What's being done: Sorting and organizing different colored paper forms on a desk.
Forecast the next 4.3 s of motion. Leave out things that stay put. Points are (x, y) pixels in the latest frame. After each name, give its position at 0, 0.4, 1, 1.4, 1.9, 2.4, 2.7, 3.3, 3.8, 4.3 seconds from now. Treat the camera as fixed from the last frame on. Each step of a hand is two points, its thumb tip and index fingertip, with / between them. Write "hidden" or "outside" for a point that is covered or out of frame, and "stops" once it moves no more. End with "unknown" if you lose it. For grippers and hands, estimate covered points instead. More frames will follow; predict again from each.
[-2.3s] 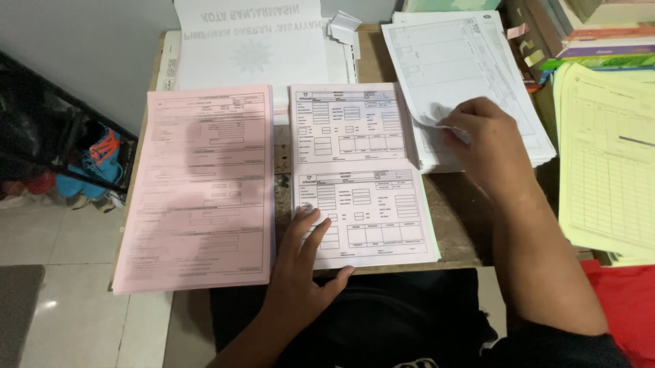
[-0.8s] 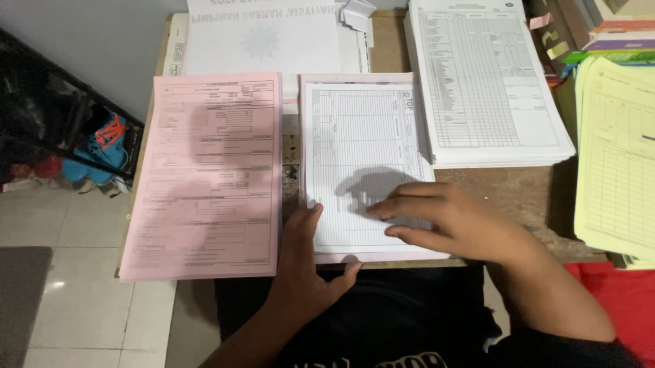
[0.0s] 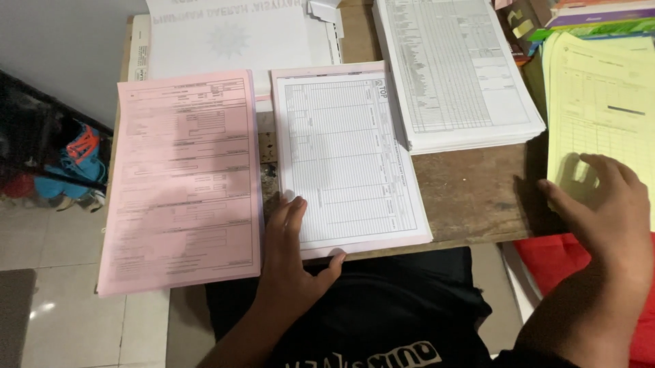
yellow form with dark bar: (606, 121) (609, 120) (614, 118) (614, 115) (615, 120) (614, 121) (615, 121) (611, 123) (612, 124) (622, 123)
left hand: (341, 253)/(305, 205) (341, 253)/(310, 209) (340, 252)/(311, 208) (339, 252)/(311, 210) (340, 252)/(313, 209) (339, 252)/(314, 210) (340, 253)/(315, 210) (341, 252)/(317, 211) stops
right hand: (548, 187)/(581, 160) (571, 179)/(581, 172) (598, 178)/(605, 177) (588, 168)/(609, 189) (560, 192)/(551, 170) (545, 202)/(550, 181) (548, 199)/(541, 180) (534, 210)/(541, 184) (551, 216)/(563, 172) (556, 203)/(553, 174)

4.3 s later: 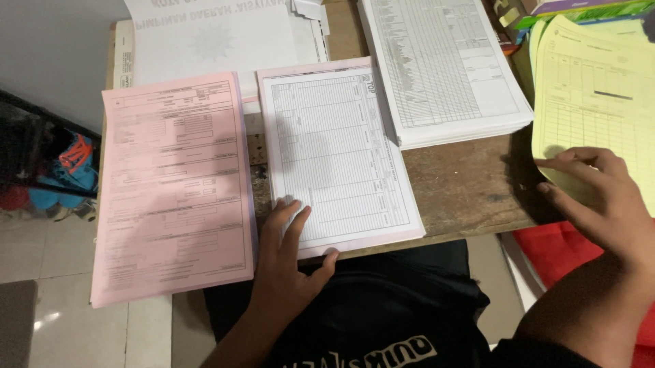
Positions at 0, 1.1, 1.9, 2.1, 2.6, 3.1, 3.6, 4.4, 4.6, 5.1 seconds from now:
yellow form with dark bar: (599, 108) (600, 109) (607, 103) (543, 106) (392, 113) (330, 153) (329, 157) stops
left hand: (333, 251)/(310, 212) (334, 250)/(311, 213) (333, 249)/(310, 212) (334, 250)/(311, 212) (335, 253)/(298, 207) (332, 257)/(281, 202) (329, 254)/(287, 204) (330, 258)/(264, 209) (327, 260)/(256, 207) (336, 259)/(271, 211)
right hand: (546, 191)/(543, 163) (559, 186)/(555, 161) (571, 168)/(591, 177) unknown

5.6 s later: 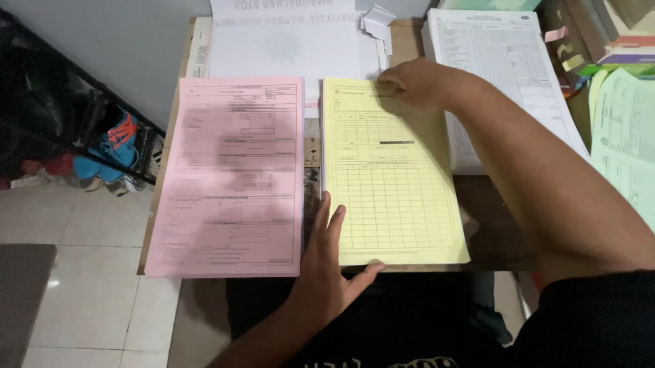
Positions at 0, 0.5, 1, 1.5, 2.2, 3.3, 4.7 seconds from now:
pink printed form: (232, 173) (232, 173) (232, 173) (232, 173) (232, 173) (368, 178) (403, 171)
left hand: (382, 264)/(343, 210) (384, 264)/(344, 209) (383, 267)/(346, 211) (382, 282)/(373, 249) (240, 294)/(256, 266) (401, 244)/(412, 240) (403, 260)/(372, 214)
right hand: (397, 89)/(381, 77) (373, 100)/(325, 86) (385, 126)/(331, 100) (512, 228)/(495, 221) (508, 232)/(496, 221) (515, 228)/(506, 217) (447, 120)/(433, 101)

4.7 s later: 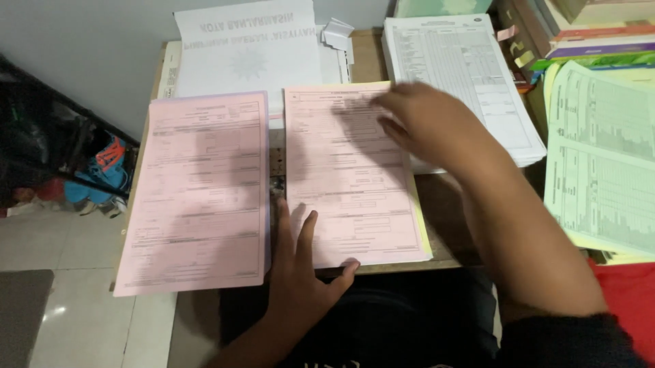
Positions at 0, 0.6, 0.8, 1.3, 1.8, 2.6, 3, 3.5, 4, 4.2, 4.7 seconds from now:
white checklist grid form: (463, 82) (463, 82) (463, 82) (463, 82) (463, 82) (459, 91) (460, 90) (425, 120) (338, 171) stops
left hand: (355, 261)/(317, 218) (354, 264)/(311, 218) (354, 264)/(310, 218) (354, 264)/(309, 214) (349, 261)/(309, 212) (346, 260)/(308, 213) (346, 259)/(307, 212) (345, 260)/(305, 211) (352, 269)/(294, 210) (339, 255)/(292, 211) (337, 252)/(284, 213)
right hand: (384, 124)/(372, 107) (375, 92)/(353, 77) (375, 93)/(349, 79) (377, 99)/(354, 87) (432, 138)/(397, 143) (433, 147)/(405, 149) (422, 147)/(417, 138) (383, 177)/(387, 193) (333, 244)/(328, 246) (338, 252)/(322, 245) (338, 252)/(321, 244)

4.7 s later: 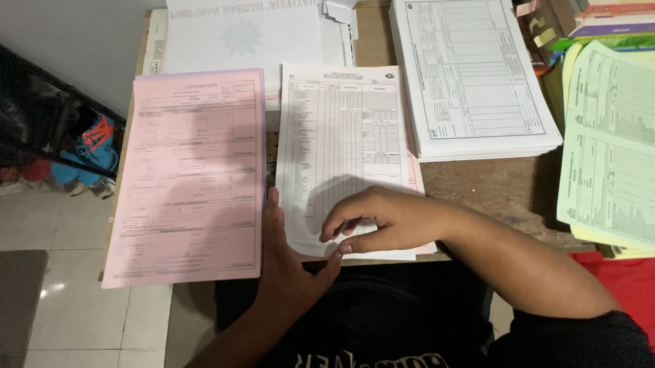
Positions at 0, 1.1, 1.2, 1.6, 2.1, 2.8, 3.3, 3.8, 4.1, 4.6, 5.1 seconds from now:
white checklist grid form: (344, 159) (361, 160) stops
light green form: (612, 141) (612, 141) (612, 141) (612, 141) (612, 141) (636, 141) (636, 144) (632, 145) (628, 142) (624, 127) (405, 147)
left hand: (340, 249)/(283, 209) (357, 255)/(318, 208) (358, 256)/(319, 207) (358, 259)/(315, 209) (351, 263)/(306, 211) (350, 262)/(303, 207) (352, 262)/(305, 208) (351, 262)/(305, 209) (351, 263)/(306, 210) (352, 262)/(305, 209) (351, 273)/(300, 209)
right hand: (342, 252)/(323, 242) (391, 71)/(353, 55) (392, 74)/(352, 62) (408, 98)/(357, 66) (517, 218)/(527, 178) (580, 215)/(587, 211) (567, 227)/(582, 204) (567, 228)/(582, 204) (569, 227)/(581, 203) (645, 201)/(636, 217) (360, 246)/(356, 234)

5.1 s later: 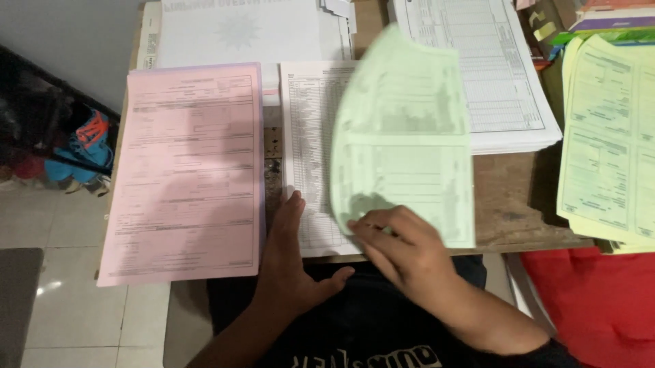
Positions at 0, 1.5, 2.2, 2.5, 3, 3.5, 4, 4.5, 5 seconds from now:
light green form: (405, 141) (355, 155) (357, 151) (357, 152) (350, 153) (355, 156) (357, 156) stops
left hand: (350, 268)/(298, 204) (355, 261)/(298, 201) (353, 254)/(308, 207) (358, 258)/(306, 205) (350, 287)/(318, 229) (226, 279)/(215, 248) (352, 268)/(326, 222) (341, 255)/(314, 208) (346, 273)/(322, 222)
right hand: (360, 241)/(355, 229) (387, 124)/(375, 100) (369, 64)/(343, 54) (374, 70)/(343, 49) (400, 213)/(374, 176) (411, 231)/(406, 216) (403, 247)/(401, 210) (400, 253)/(399, 209) (398, 252)/(399, 210)

